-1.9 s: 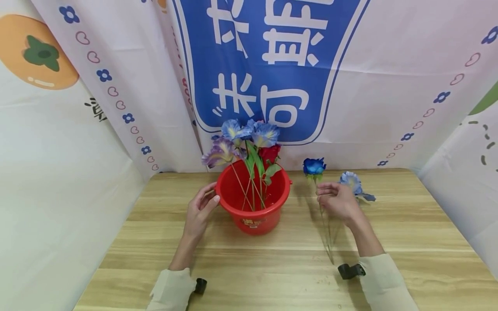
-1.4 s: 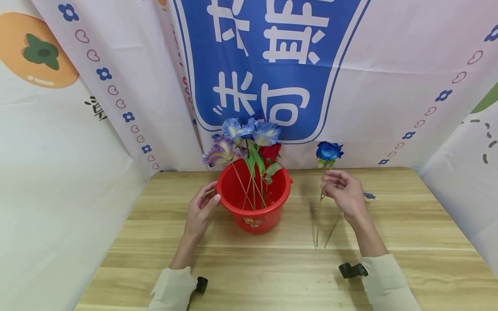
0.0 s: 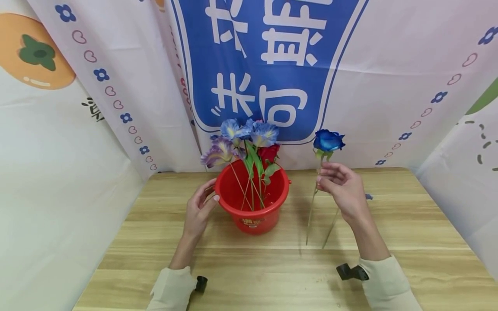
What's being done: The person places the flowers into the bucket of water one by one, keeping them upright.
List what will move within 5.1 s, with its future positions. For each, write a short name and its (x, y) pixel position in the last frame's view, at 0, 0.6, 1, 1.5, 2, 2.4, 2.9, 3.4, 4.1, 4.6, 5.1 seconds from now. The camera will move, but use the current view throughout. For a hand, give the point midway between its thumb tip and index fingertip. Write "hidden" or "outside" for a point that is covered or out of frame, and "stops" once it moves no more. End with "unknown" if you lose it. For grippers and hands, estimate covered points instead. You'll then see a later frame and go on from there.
dark blue rose: (328, 143) (315, 122) (301, 112) (284, 98) (264, 94) (246, 100) (230, 131) (226, 140) (224, 150) (236, 138) (233, 145)
right hand: (311, 173) (298, 157) (286, 146) (272, 135) (255, 130) (241, 134) (232, 159) (231, 166) (229, 173) (235, 163) (235, 169)

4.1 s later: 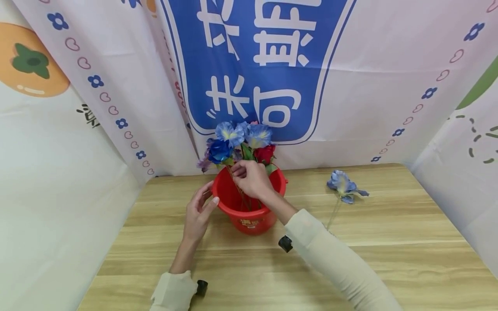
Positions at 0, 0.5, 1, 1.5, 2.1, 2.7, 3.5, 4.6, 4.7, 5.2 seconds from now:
dark blue rose: (220, 152) (231, 140) (229, 146) stops
light blue iris flower: (343, 187) (343, 187) (343, 187) (343, 187) (343, 187) (343, 187) (343, 187) (336, 180) (335, 180) (336, 171)
right hand: (226, 174) (231, 165) (232, 170) (234, 168) (256, 166) (303, 174) (331, 192) (327, 200) (326, 198) (325, 192)

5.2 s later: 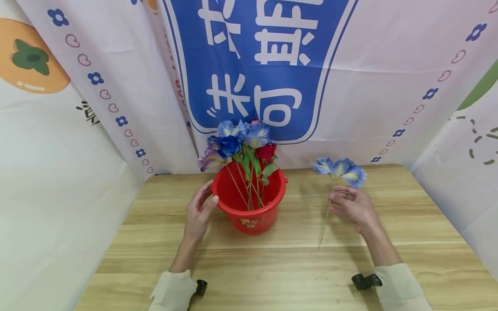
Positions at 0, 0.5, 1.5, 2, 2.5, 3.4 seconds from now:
light blue iris flower: (338, 171) (330, 161) (275, 107) (243, 100) (228, 115) (231, 132)
right hand: (325, 192) (320, 186) (277, 139) (248, 130) (235, 140) (236, 155)

